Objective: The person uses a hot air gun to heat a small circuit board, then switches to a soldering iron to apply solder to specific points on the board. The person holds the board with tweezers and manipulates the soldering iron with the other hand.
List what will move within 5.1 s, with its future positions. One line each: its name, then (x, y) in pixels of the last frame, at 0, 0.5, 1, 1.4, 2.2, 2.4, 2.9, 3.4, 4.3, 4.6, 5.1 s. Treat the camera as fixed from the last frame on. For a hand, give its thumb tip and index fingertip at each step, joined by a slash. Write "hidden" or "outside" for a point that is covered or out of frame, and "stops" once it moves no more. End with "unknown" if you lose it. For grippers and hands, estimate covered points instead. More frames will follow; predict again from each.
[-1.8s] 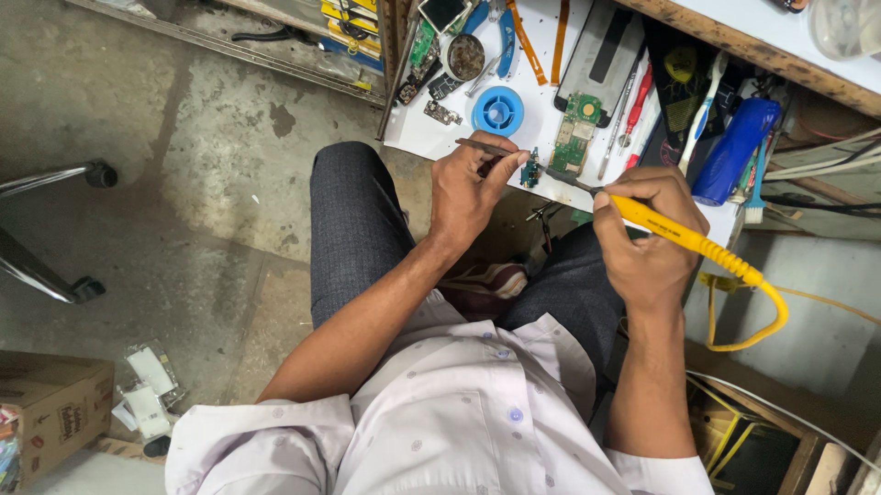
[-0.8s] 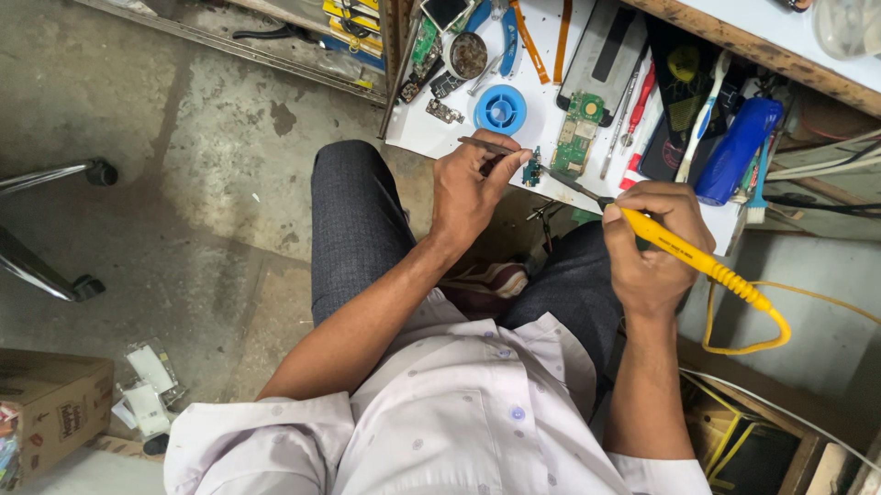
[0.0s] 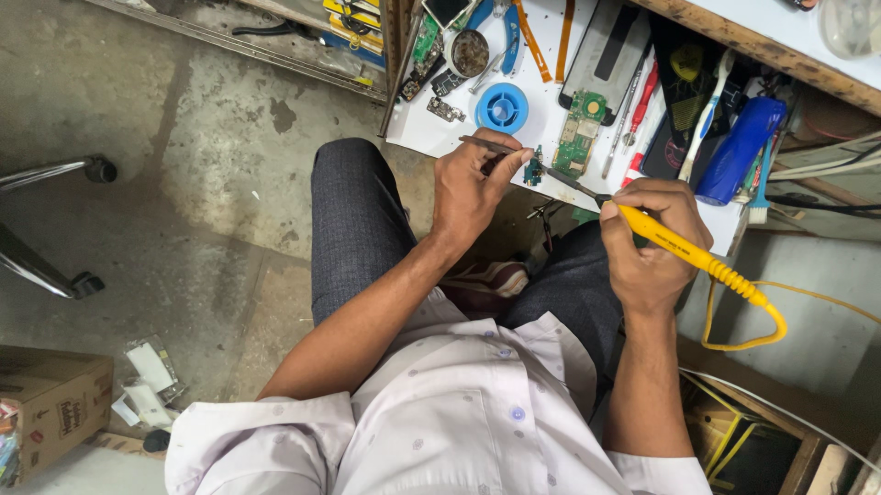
yellow soldering iron: (665, 237) (664, 221) (664, 217) (663, 220) (666, 233) (669, 237) (667, 239) (667, 225) (653, 200) stops
right hand: (608, 200)/(623, 202) (606, 195)/(618, 197) (606, 195)/(619, 197) (602, 196)/(614, 198) (612, 207)/(622, 206) (615, 209)/(626, 208) (611, 208)/(623, 208) (608, 195)/(621, 198) (590, 181)/(609, 180) stops

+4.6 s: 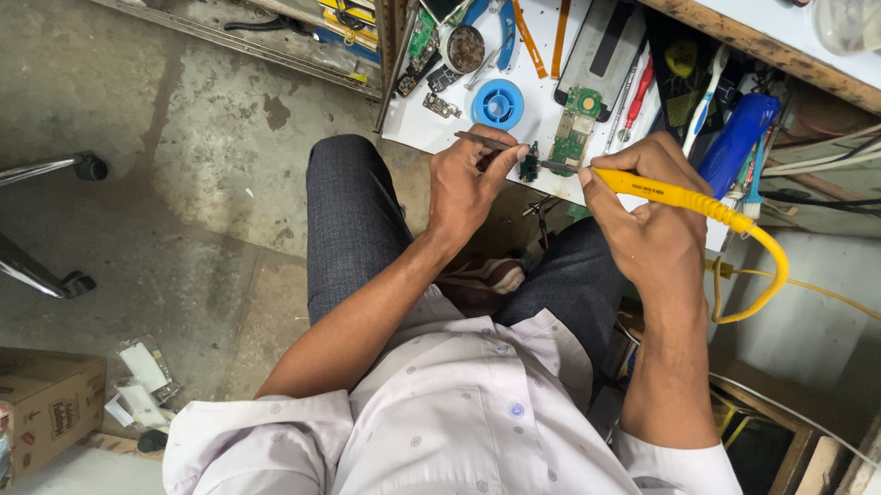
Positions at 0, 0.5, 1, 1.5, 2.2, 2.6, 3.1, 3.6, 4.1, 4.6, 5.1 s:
yellow soldering iron: (650, 191) (649, 193) (651, 193) (652, 238) (654, 243) (654, 241) (659, 240) (659, 238) (662, 239) (664, 220) (670, 155)
right hand: (586, 172)/(604, 173) (588, 174)/(606, 170) (588, 174)/(607, 177) (599, 206)/(612, 201) (604, 212)/(618, 208) (602, 209)/(618, 205) (609, 204)/(624, 206) (609, 204)/(623, 207) (611, 203)/(625, 207) (609, 189)/(624, 196) (606, 144)/(622, 159)

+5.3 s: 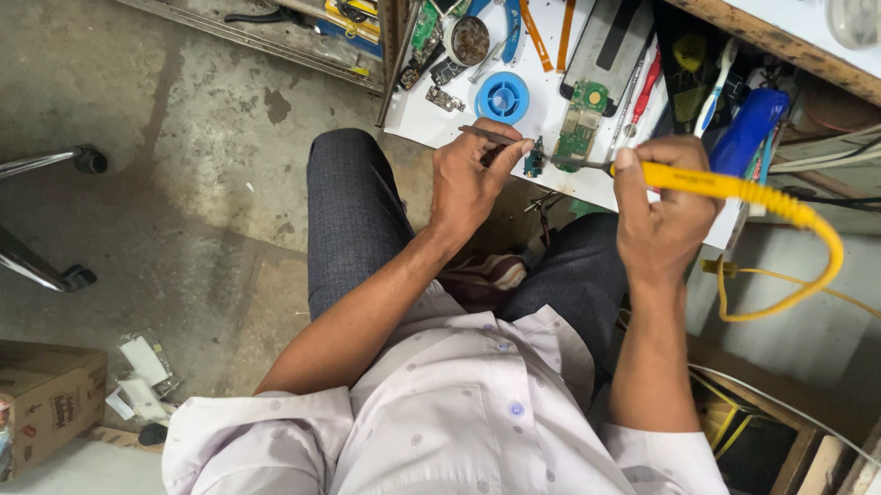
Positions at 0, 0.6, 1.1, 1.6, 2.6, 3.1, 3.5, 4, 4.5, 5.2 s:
yellow soldering iron: (680, 180) (672, 233) (670, 230) (671, 216) (665, 139) (670, 151) (661, 231) (654, 243) (647, 242) (642, 239)
right hand: (625, 150)/(635, 167) (632, 194)/(640, 200) (627, 191)/(634, 196) (622, 181)/(631, 186) (600, 136)/(614, 141) (604, 141)/(616, 147) (614, 190)/(628, 193) (618, 207)/(629, 208) (611, 207)/(620, 208) (606, 205)/(613, 205)

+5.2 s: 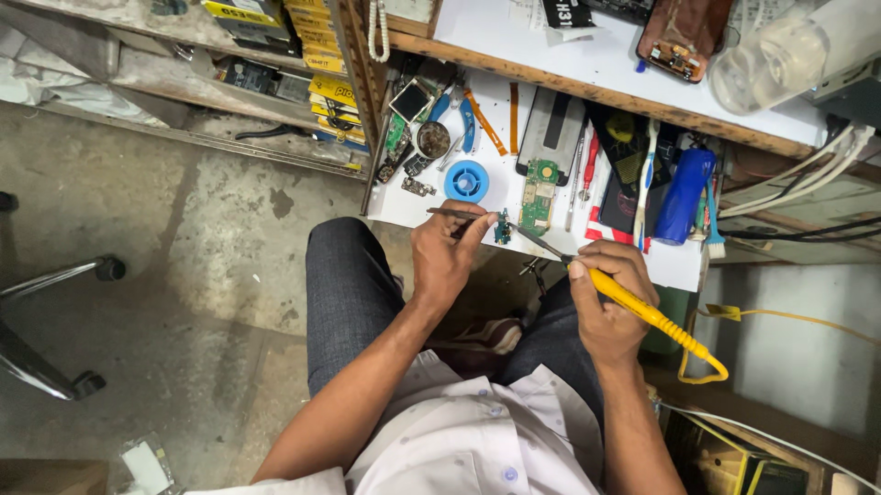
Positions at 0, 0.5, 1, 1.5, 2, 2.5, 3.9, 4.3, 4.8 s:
yellow soldering iron: (614, 290) (605, 292) (598, 293) (595, 294) (589, 298) (587, 275) (590, 282) (591, 279) (571, 229)
metal tweezers: (461, 214) (458, 214) (454, 216) (450, 216) (444, 216) stops
left hand: (490, 217)/(480, 214) (488, 217)/(478, 214) (485, 217)/(477, 215) (481, 219)/(475, 217) (478, 220)/(468, 214) (472, 219)/(464, 214) stops
right hand: (576, 262)/(582, 261) (570, 265)/(578, 262) (566, 265)/(574, 263) (560, 268)/(568, 266) (555, 272)/(563, 268) (545, 251)/(553, 247) (551, 257)/(565, 255) (551, 254)/(563, 252) (529, 233)/(539, 228)

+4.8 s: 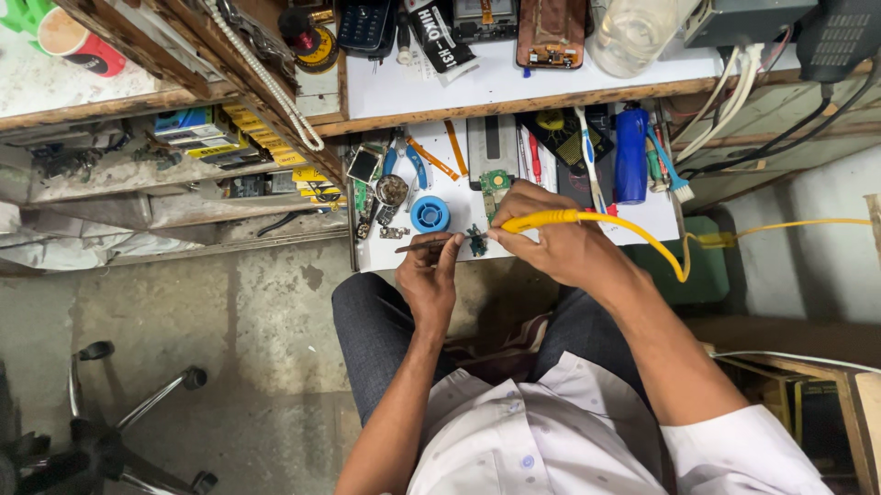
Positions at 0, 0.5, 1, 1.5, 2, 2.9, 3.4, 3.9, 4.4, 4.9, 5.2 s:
yellow soldering iron: (530, 221) (536, 211) (556, 231) (587, 262) (574, 272) (574, 272) (577, 273) (577, 273) (577, 272) (574, 275) (563, 278)
right hand: (495, 237)/(503, 230) (505, 229)/(514, 223) (516, 237)/(525, 233) (542, 251)/(547, 244) (532, 262)/(538, 254) (533, 262)/(537, 256) (535, 261)/(540, 255) (536, 261)/(540, 255) (537, 261)/(541, 255) (534, 266)/(536, 256) (522, 269)/(528, 257)

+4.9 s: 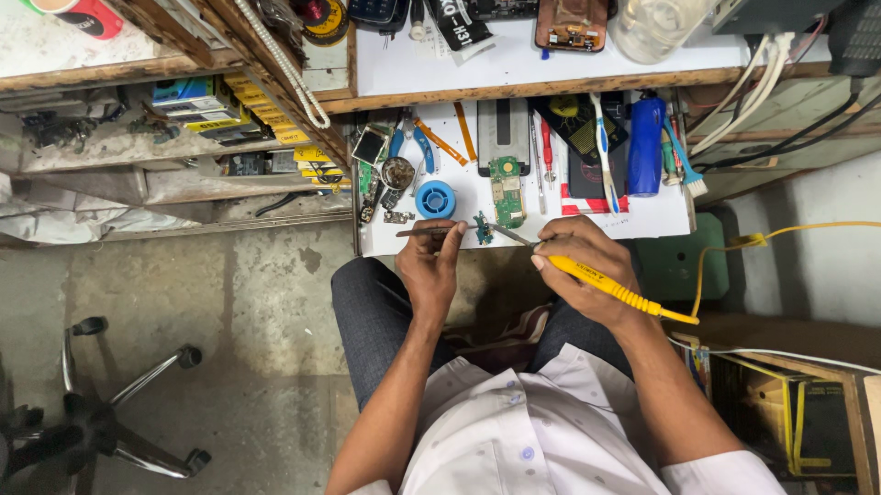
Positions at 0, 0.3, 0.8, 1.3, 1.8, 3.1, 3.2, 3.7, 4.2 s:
yellow soldering iron: (578, 271) (567, 274) (584, 256) (577, 254) (574, 246) (592, 243) (589, 247) (578, 253) (567, 238)
right hand: (538, 261)/(541, 251) (525, 264)/(533, 252) (543, 243)/(557, 243) (536, 242)/(548, 239) (531, 238)/(543, 233) (546, 228)/(555, 229) (547, 234)/(557, 233) (538, 241)/(548, 236) (522, 238)/(526, 233)

